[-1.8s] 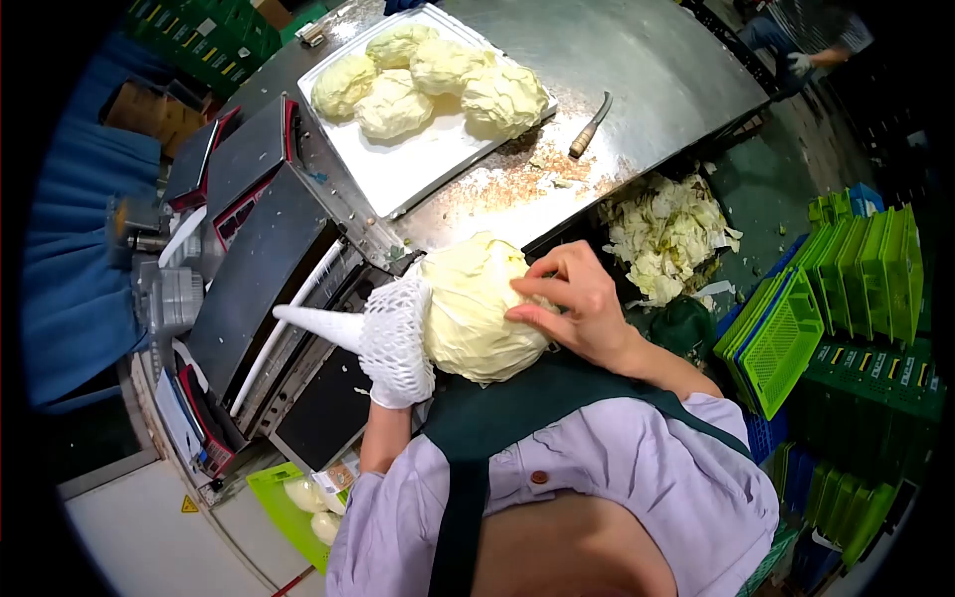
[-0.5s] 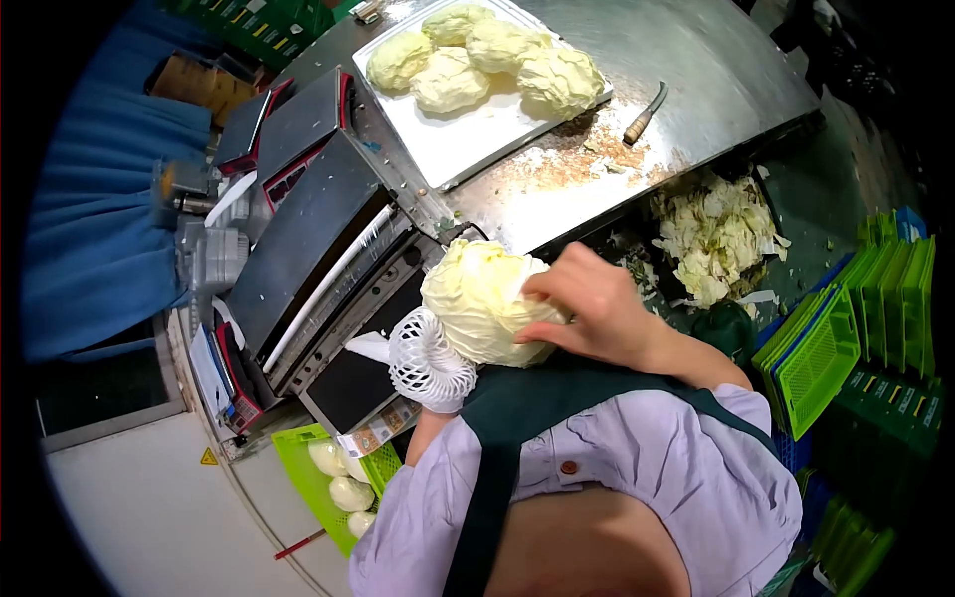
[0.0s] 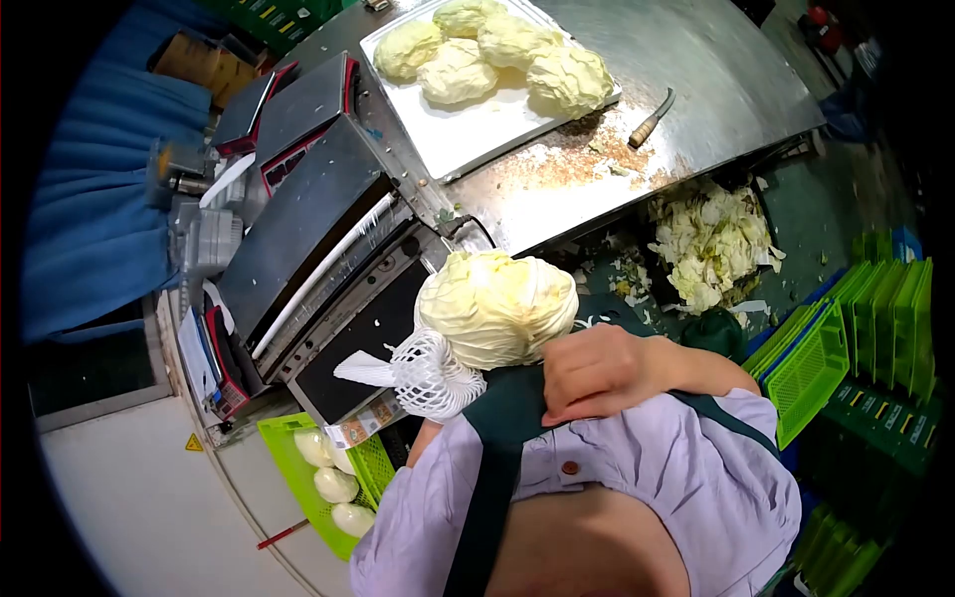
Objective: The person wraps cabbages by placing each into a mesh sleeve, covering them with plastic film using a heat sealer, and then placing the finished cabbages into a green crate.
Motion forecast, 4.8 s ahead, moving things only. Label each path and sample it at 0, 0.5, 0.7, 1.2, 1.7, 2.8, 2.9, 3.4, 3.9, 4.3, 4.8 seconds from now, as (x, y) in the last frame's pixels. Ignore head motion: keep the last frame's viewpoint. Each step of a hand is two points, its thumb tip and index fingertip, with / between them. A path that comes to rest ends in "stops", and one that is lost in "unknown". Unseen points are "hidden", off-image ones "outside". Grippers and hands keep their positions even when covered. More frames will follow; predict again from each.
pale cabbage: (497, 307) (491, 303) (499, 294) (499, 296) (536, 306) (542, 300) (546, 277) (516, 237) (423, 211) (406, 253) (447, 318)
white foam mesh sleeve: (424, 375) (424, 362) (419, 352) (431, 276) (486, 250) (473, 231) (460, 234) (442, 306) (453, 305) (469, 312) (443, 298)
left hand: (456, 309)/(465, 284) (446, 299)/(458, 274) (432, 289)/(448, 264) (489, 244)/(539, 229) (568, 248)/(589, 265) (513, 223)/(519, 206) (502, 218)/(504, 200) (457, 231)/(483, 208) (396, 248)/(368, 232) (367, 310)/(344, 253) (385, 330)/(398, 284)
right hand: (556, 418)/(559, 413) (520, 328)/(538, 318) (582, 330)/(598, 323) (598, 265)/(596, 215) (555, 228)/(543, 211) (620, 213)/(612, 191) (615, 232)/(600, 202) (549, 273)/(564, 172) (492, 271)/(493, 261) (511, 312)/(514, 289) (414, 221)/(412, 242)

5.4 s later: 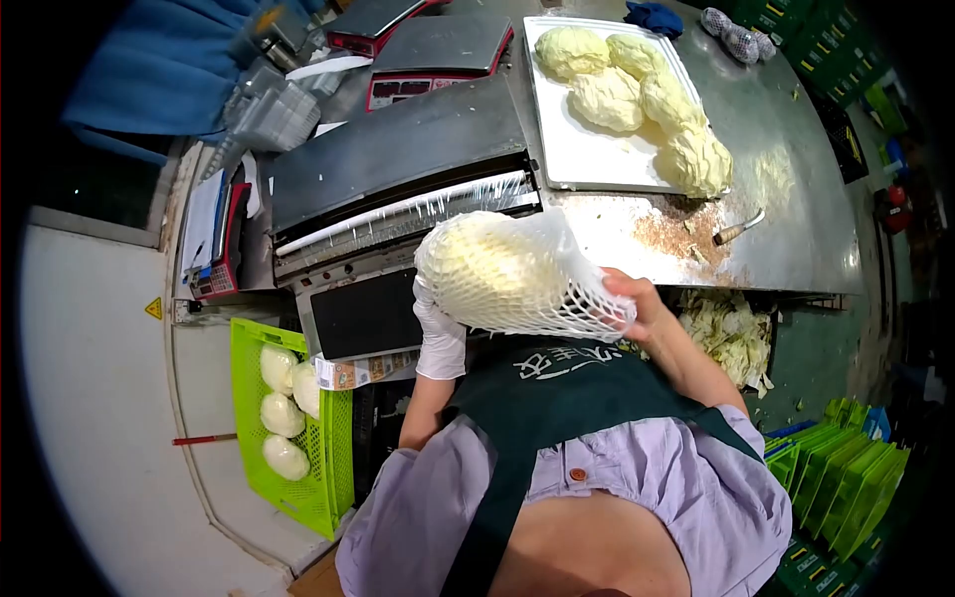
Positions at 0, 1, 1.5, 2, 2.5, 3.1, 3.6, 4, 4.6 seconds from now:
pale cabbage: (489, 272) (456, 209) (441, 214) (470, 195) (454, 27) (450, 37) (449, 38) (433, 35) (338, 48)
white foam mesh sleeve: (519, 278) (473, 221) (448, 231) (469, 210) (454, 20) (450, 32) (448, 33) (431, 29) (327, 43)
left hand: (416, 277)/(442, 246) (371, 235)/(401, 200) (368, 226)/(407, 192) (364, 195)/(416, 166) (317, 221)/(322, 207) (315, 296)/(318, 286) (312, 303)/(316, 294) (310, 318)/(312, 307) (328, 75)/(292, 98)
right hand: (616, 289)/(564, 277) (544, 236)/(530, 238) (487, 245)/(486, 232) (480, 285)/(519, 190) (487, 22)/(481, 28) (470, 19)/(493, 38) (464, 23)/(486, 42) (442, 30)/(459, 39) (376, 51)/(395, 45)

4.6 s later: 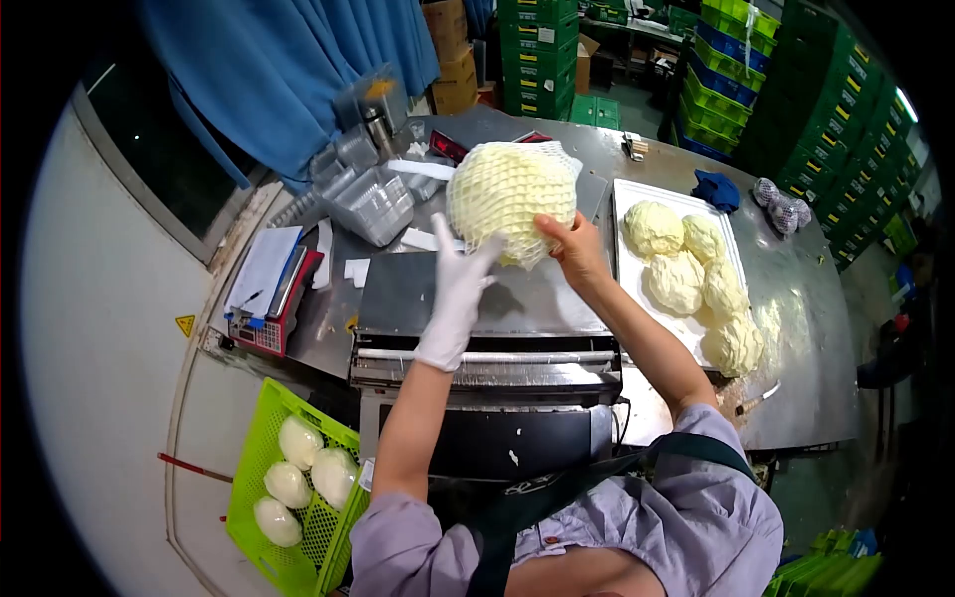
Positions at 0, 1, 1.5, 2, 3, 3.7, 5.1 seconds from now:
pale cabbage: (510, 201) (470, 289) (477, 290) stops
white foam mesh sleeve: (515, 201) (459, 294) (468, 284) stops
clear plastic film sheet: hidden hidden hidden hidden (484, 309) (504, 281) (481, 284)
left hand: (510, 236)/(442, 224) (442, 244)/(461, 254) (443, 237)/(455, 250) (424, 236)/(421, 217) (465, 305)/(469, 296) (456, 258)/(457, 251) (429, 322)/(437, 247)
right hand: (539, 218)/(543, 208) (508, 308)/(485, 308) (542, 261)/(505, 232) (522, 253)/(523, 246) (497, 279)/(492, 271) (560, 211)/(557, 204) (525, 311)/(531, 228)

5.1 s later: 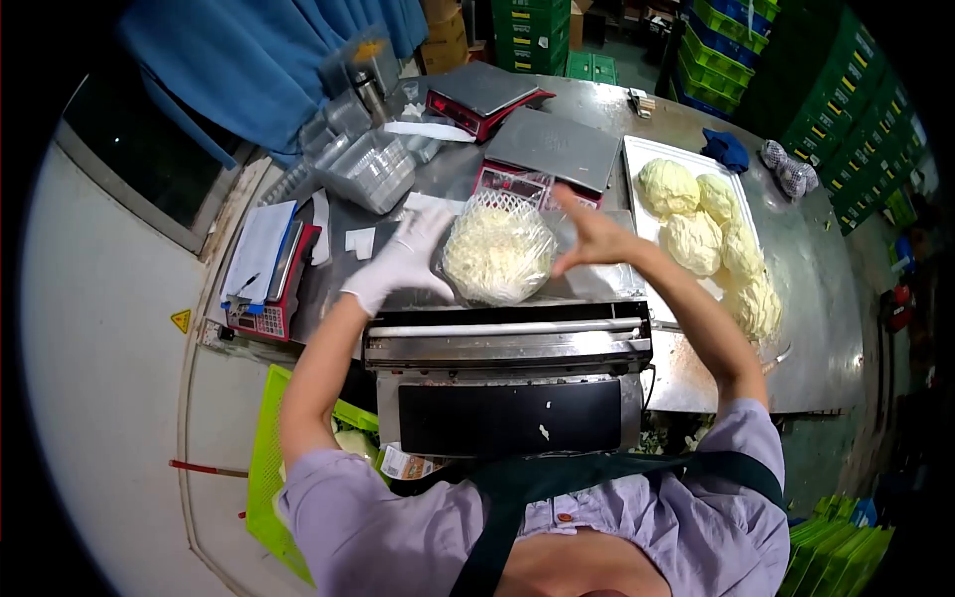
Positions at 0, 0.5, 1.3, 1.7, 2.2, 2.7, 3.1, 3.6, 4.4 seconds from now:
pale cabbage: (498, 254) (501, 258) (514, 442) (513, 441) (517, 444) (543, 448) (567, 527) (560, 489) (472, 440)
white foam mesh sleeve: (500, 246) (495, 258) (509, 442) (508, 442) (512, 445) (542, 453) (576, 542) (568, 502) (470, 445)
clear plastic film sheet: (504, 251) (502, 262) (510, 423) (519, 436) (521, 433) (535, 434) (595, 519) (556, 481) (472, 439)
left hand: (448, 294)/(452, 212) (478, 285)/(458, 219) (454, 421)/(486, 455) (445, 433)/(442, 455) (445, 440)/(443, 439) (537, 451)/(541, 431) (590, 488)/(613, 491) (549, 446)/(574, 449) (425, 440)/(448, 418)
right hand: (556, 278)/(555, 188) (544, 297)/(540, 222) (562, 404)/(547, 445) (598, 424)/(602, 454) (602, 420)/(609, 430) (579, 434)/(589, 434) (707, 416)/(724, 447) (496, 467)/(506, 455) (523, 464)/(533, 460)

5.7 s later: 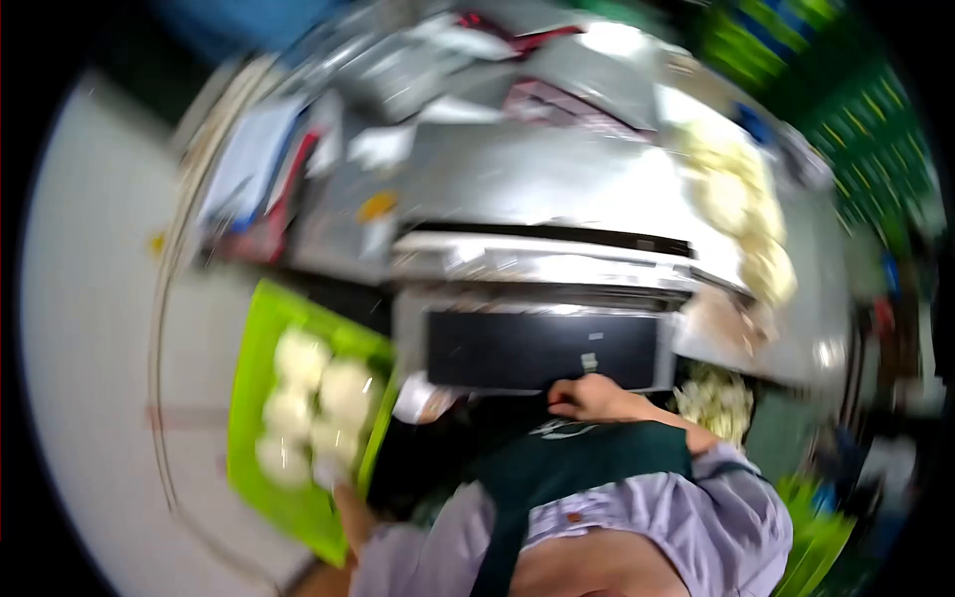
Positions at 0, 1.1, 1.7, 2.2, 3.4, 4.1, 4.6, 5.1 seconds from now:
pale cabbage: (713, 146) (711, 142) (707, 123) (701, 108) (583, 159) (583, 160) (584, 160) (576, 146)
white foam mesh sleeve: hidden (513, 119) (513, 119) (513, 119) (513, 119) (495, 137) (466, 73) (571, 193)
left hand: (329, 458)/(329, 460) (417, 405)/(395, 400) (409, 472)/(393, 469) (393, 399)/(378, 393) (519, 103)/(504, 101) (458, 126)/(470, 114) (444, 73)/(441, 65) (564, 189)/(575, 165)
right hand: (555, 410)/(558, 399) (689, 141)/(691, 120) (710, 107)/(713, 107) (730, 103)/(716, 100) (622, 123)/(597, 133) (619, 117)/(595, 128) (617, 111)/(610, 134) (669, 117)/(665, 96)

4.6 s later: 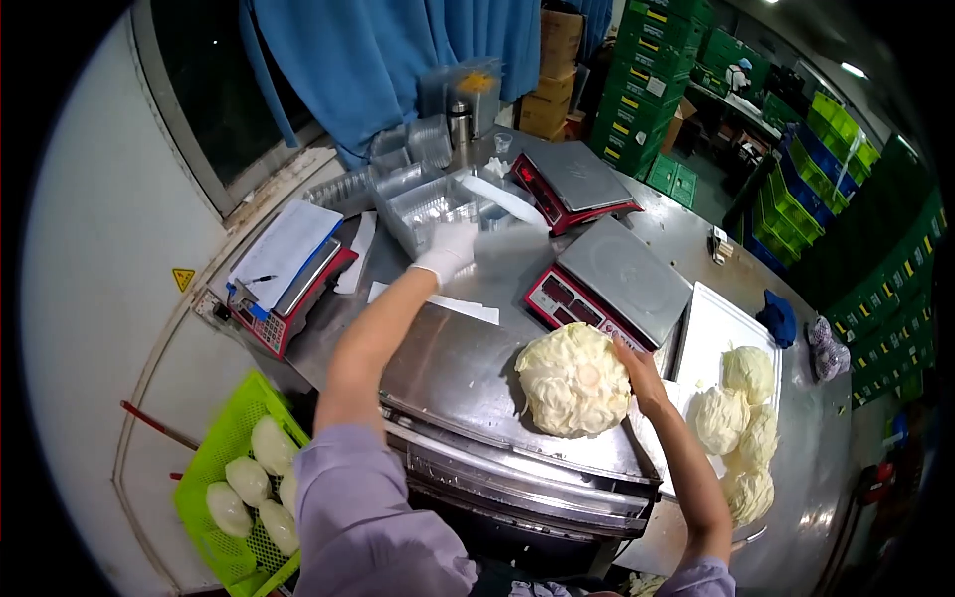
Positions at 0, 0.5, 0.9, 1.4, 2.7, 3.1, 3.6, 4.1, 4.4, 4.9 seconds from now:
pale cabbage: (575, 379) (571, 362) (571, 362) (571, 362) (480, 434) (441, 436) (420, 453) (420, 456) (426, 453) (431, 447)
white foam mesh sleeve: (500, 242) (534, 430) (602, 566) (545, 512) (426, 515) (409, 511) (358, 498) (367, 502) (369, 494) (384, 503)
left hand: (471, 246)/(471, 235) (494, 462)/(521, 434) (577, 529)/(579, 486) (520, 494)/(523, 496) (440, 506)/(455, 485) (410, 505)/(425, 483) (374, 494)/(384, 470) (365, 485)/(376, 458) (375, 478)/(388, 450) (393, 494)/(409, 467)
right hand: (619, 340)/(609, 357) (634, 408)/(646, 374) (575, 510)/(584, 501) (588, 529)/(590, 510) outside (452, 591)/(453, 576) outside outside outside/(523, 571) (458, 567)/(483, 566)

